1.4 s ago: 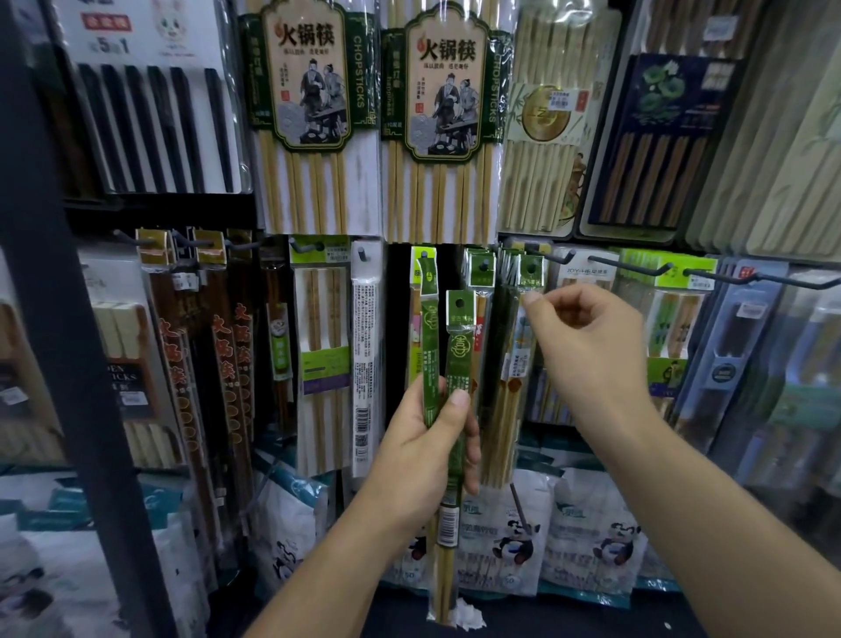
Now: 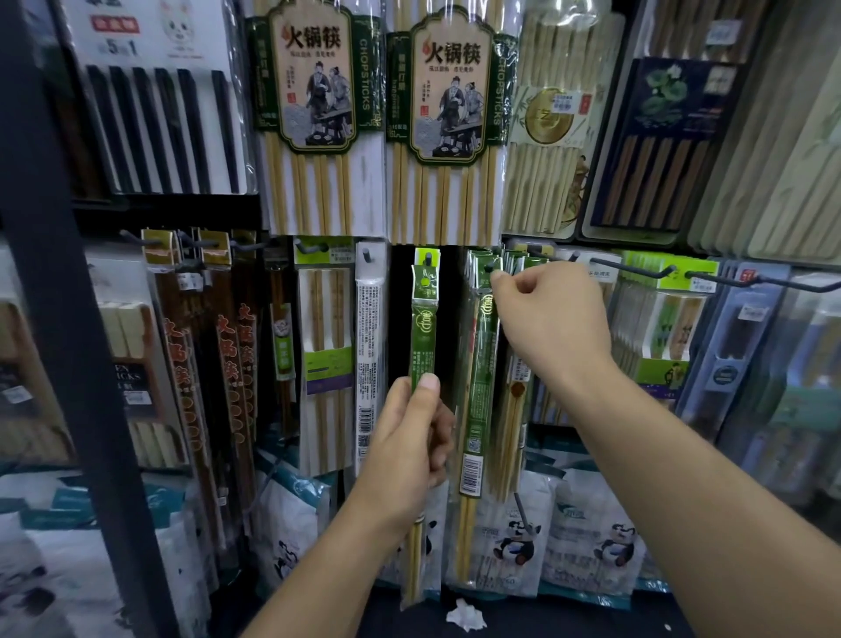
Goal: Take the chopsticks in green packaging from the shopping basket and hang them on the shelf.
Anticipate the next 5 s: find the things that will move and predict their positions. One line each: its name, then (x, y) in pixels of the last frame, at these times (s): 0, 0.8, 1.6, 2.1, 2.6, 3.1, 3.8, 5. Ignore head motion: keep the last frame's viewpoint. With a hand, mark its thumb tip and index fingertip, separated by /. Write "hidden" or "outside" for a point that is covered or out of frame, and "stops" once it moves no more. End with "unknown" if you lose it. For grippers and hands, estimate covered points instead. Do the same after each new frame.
green chopstick pack with barcode: (476, 414) (486, 365) stops
green chopstick pack with barcode: (420, 428) (522, 408) (534, 401) (521, 367) (519, 345) (515, 334) (523, 354) (523, 354)
left hand: (441, 371)/(441, 414) (528, 379)/(534, 385) (530, 391)/(520, 401) (532, 398)/(500, 361) (535, 342)/(498, 319) (523, 334)/(505, 313) (459, 383)/(462, 396) (403, 393)/(414, 421)
right hand: (507, 265)/(535, 320) (550, 280)/(536, 311) (535, 286)/(539, 322) (543, 350)/(540, 332) (538, 327)/(524, 300) (528, 329)/(500, 315) (516, 396)/(509, 348) (493, 403)/(495, 360)

